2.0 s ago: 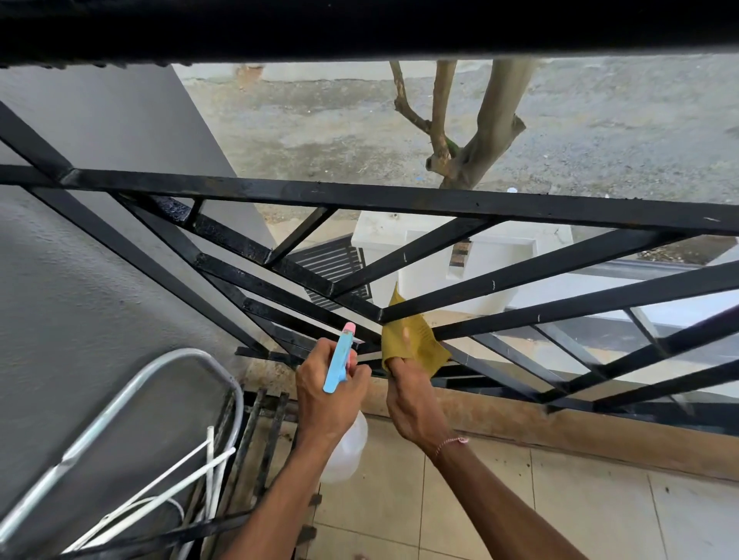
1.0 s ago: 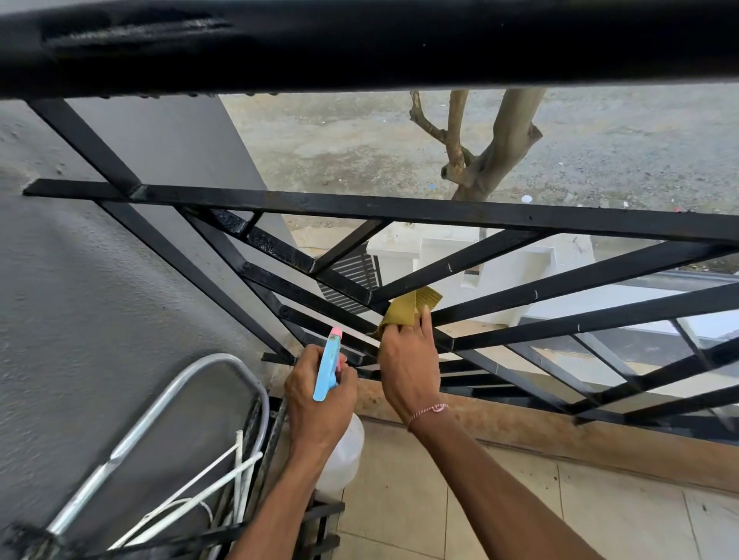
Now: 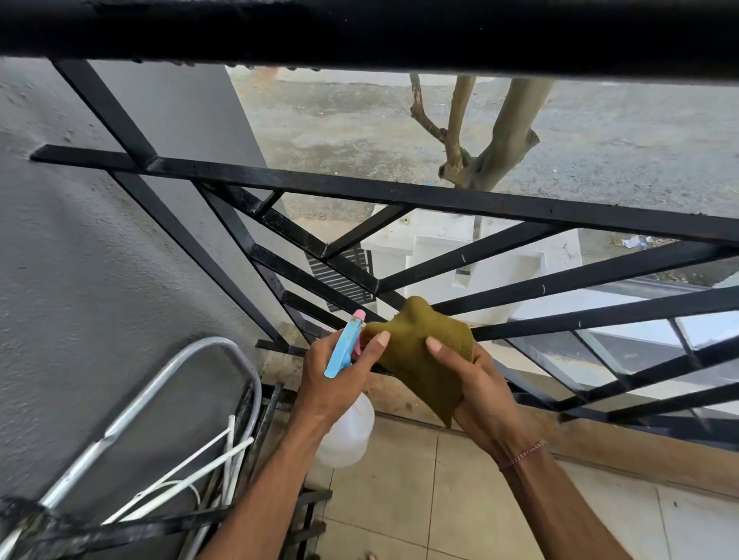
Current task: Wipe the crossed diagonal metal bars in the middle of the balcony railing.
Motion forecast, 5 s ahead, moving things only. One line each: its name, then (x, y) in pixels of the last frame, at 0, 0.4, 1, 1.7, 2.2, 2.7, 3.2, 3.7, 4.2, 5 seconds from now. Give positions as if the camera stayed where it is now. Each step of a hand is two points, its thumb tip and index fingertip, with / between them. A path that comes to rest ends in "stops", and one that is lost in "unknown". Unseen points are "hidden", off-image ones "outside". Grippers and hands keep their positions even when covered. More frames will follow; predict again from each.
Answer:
translucent spray bottle with blue trigger: (344, 402) (348, 408) (340, 383) (327, 371) (323, 385) (308, 382) (284, 371) (276, 359) (269, 360) (237, 356)
olive-yellow cleaning cloth: (423, 352) (422, 368) (423, 357) (421, 349) (390, 377) (388, 378) (374, 246) (356, 254) (334, 301) (307, 238)
left hand: (380, 332)/(365, 336) (379, 343)/(358, 338) (362, 346)/(367, 334) (356, 336)/(351, 323) (348, 328)/(331, 309) (342, 329)/(336, 314) (303, 316)/(304, 310) (292, 306)/(291, 296) (291, 302)/(288, 294) (253, 303)/(246, 292)
right hand: (434, 342)/(434, 323) (448, 348)/(439, 331) (470, 357)/(452, 373) (465, 337)/(478, 323) (407, 391)/(404, 348) (398, 363)/(393, 342) (333, 271)/(360, 243) (324, 300)/(343, 253) (339, 301)/(335, 270) (272, 270)/(288, 219)

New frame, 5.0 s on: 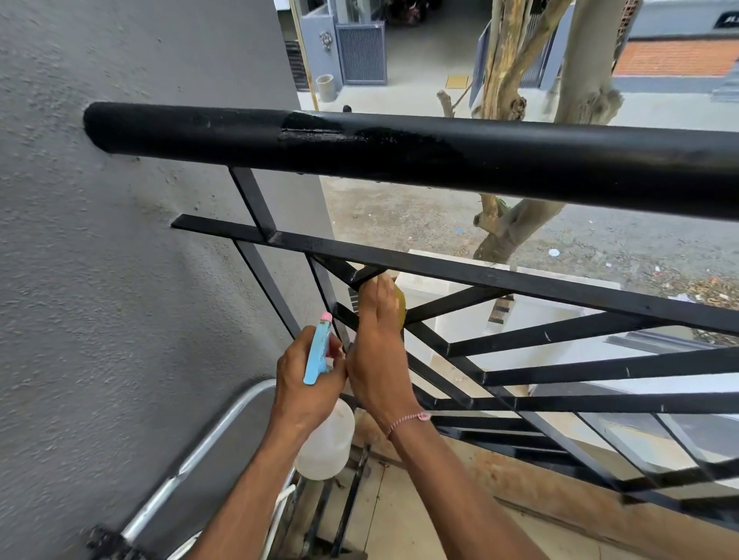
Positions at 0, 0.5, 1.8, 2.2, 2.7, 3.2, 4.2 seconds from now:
translucent spray bottle with blue trigger: (322, 411) (321, 406) (284, 404) (293, 406) (346, 419) (429, 441) (615, 525)
olive-yellow cleaning cloth: (394, 305) (381, 305) (331, 284) (396, 351) (489, 362) (619, 386) outside
left hand: (337, 359)/(334, 350) (340, 350)/(334, 342) (303, 338)/(292, 338) (312, 314)/(303, 325) (368, 319)/(351, 321) (445, 338)/(428, 337) (642, 398)/(619, 393)
right hand: (362, 333)/(376, 285) (375, 353)/(371, 302) (333, 319)/(320, 284) (419, 335)/(388, 310) (515, 343)/(479, 320) (637, 359)/(605, 334) outside

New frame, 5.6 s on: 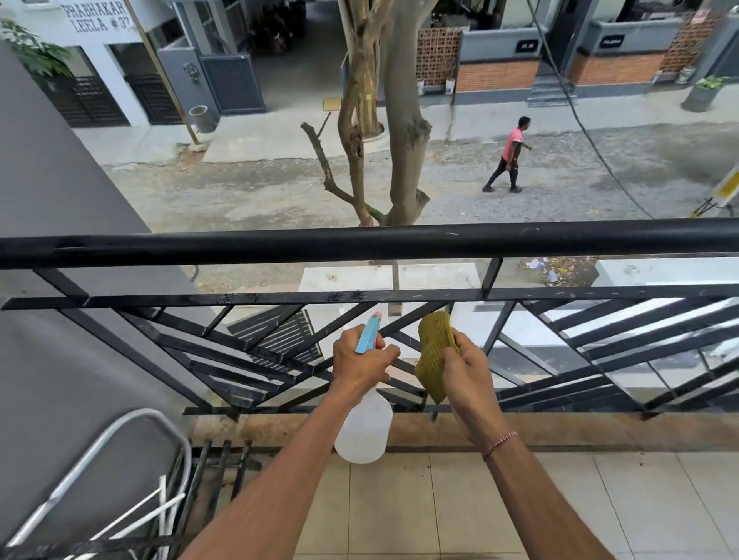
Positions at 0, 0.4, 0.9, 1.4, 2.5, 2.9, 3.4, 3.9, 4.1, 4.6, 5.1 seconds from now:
translucent spray bottle with blue trigger: (364, 400) (391, 396) (416, 388) (395, 383) (243, 383) (200, 381) (132, 378) (81, 381) (66, 382) (116, 383) (219, 375)
olive-yellow cleaning cloth: (434, 353) (463, 360) (486, 359) (475, 278) (332, 302) (272, 302) (193, 302) (131, 299) (121, 297) (147, 296) (269, 295)
left hand: (392, 351)/(381, 349) (422, 350)/(415, 348) (455, 343)/(445, 342) (432, 339)/(423, 337) (269, 337)/(263, 335) (225, 335)/(218, 333) (160, 329)/(149, 328) (98, 337)/(89, 331) (86, 338)/(72, 333) (143, 338)/(132, 330) (250, 336)/(240, 327)
right hand: (449, 344)/(431, 336) (477, 351)/(458, 341) (501, 352)/(490, 332) (464, 317)/(475, 280) (317, 318)/(328, 286) (251, 320)/(263, 287) (168, 322)/(181, 286) (105, 317)/(112, 284) (97, 316)/(95, 284) (142, 334)/(127, 299) (270, 345)/(264, 298)

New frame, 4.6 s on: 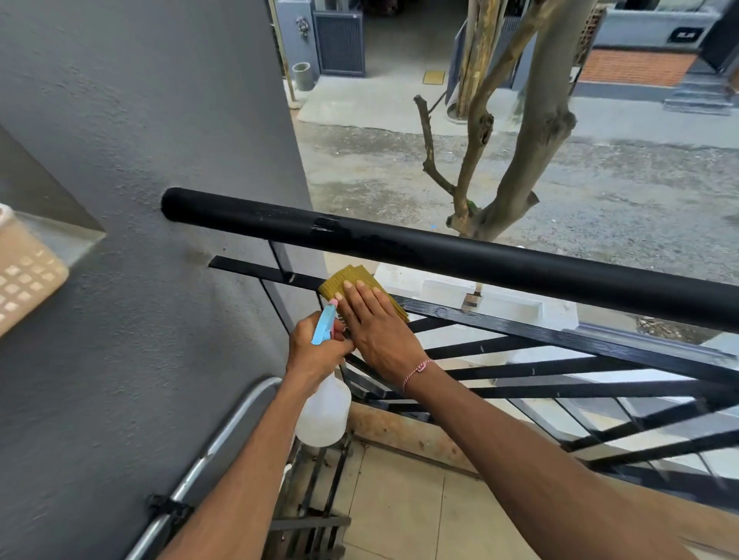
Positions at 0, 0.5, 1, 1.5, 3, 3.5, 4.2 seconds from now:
translucent spray bottle with blue trigger: (323, 384) (445, 412) (587, 455) (666, 490) (675, 501) (638, 498) (616, 494)
olive-yellow cleaning cloth: (358, 291) (493, 321) (642, 354) outside outside (716, 396) (675, 462)
left hand: (351, 339)/(341, 327) (481, 371)/(473, 359) (628, 414)/(619, 398) (711, 454)/(702, 437) (710, 455)/(698, 455) (659, 449)/(664, 446) (643, 450)/(638, 443)
right hand: (346, 332)/(339, 291) (484, 380)/(489, 324) (628, 404)/(644, 350) outside outside (715, 422)/(698, 404) (697, 475)/(683, 452)

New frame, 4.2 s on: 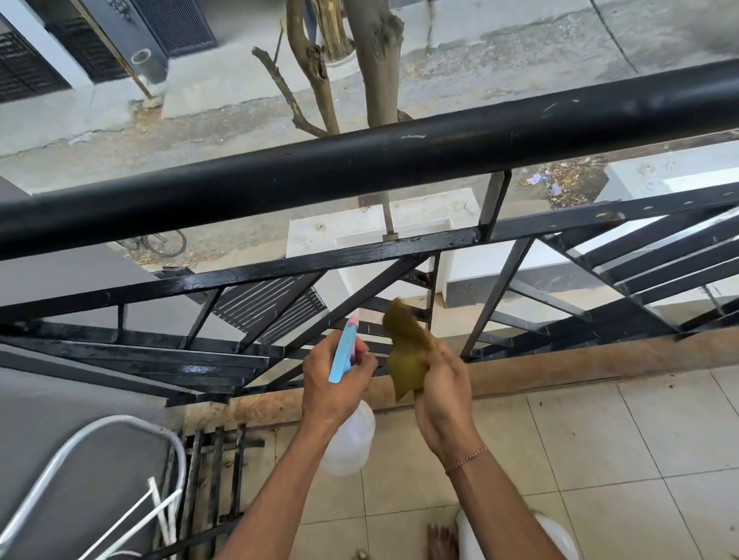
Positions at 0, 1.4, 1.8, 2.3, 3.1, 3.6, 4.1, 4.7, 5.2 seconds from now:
translucent spray bottle with blue trigger: (345, 408) (330, 403) (335, 414) (336, 420) (315, 422) (332, 421) (323, 427) stops
olive-yellow cleaning cloth: (408, 348) (376, 297) (413, 318) (407, 361) (345, 318) (413, 328) (345, 320) (408, 343) (388, 370)
left hand: (371, 351)/(364, 345) (350, 357)/(349, 355) (351, 368)/(353, 369) (358, 371)/(349, 376) (328, 374)/(326, 373) (345, 374)/(344, 375) (339, 384)/(337, 377) (339, 385)/(335, 387) (340, 389)/(334, 390)
right hand: (425, 352)/(415, 334) (375, 327)/(368, 289) (413, 364)/(414, 320) (411, 367)/(413, 346) (342, 355)/(335, 318) (417, 364)/(413, 329) (335, 354)/(332, 318) (398, 372)/(403, 351) (389, 383)/(388, 367)

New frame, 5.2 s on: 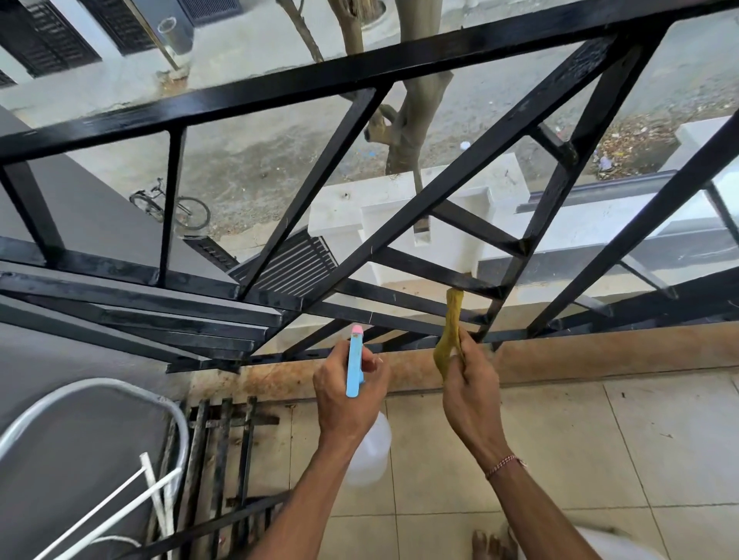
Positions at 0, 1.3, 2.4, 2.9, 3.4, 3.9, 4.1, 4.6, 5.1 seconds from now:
translucent spray bottle with blue trigger: (361, 416) (342, 410) (363, 395) (353, 396) (350, 406) (369, 415) (376, 417) (379, 413) (319, 427)
olive-yellow cleaning cloth: (449, 334) (364, 281) (432, 297) (369, 295) (420, 349) (438, 341) (442, 339) (442, 331) (308, 300)
left hand: (380, 357)/(371, 359) (358, 350)/(358, 344) (382, 347)/(380, 345) (370, 341)/(366, 339) (361, 348)/(356, 360) (385, 360)/(376, 367) (394, 362)/(387, 367) (398, 365)/(392, 367) (330, 369)/(328, 368)
right hand: (452, 353)/(449, 330) (362, 306)/(356, 274) (429, 328)/(433, 288) (383, 329)/(361, 290) (423, 355)/(422, 329) (447, 344)/(445, 321) (450, 345)/(445, 325) (427, 354)/(440, 336) (316, 333)/(308, 306)

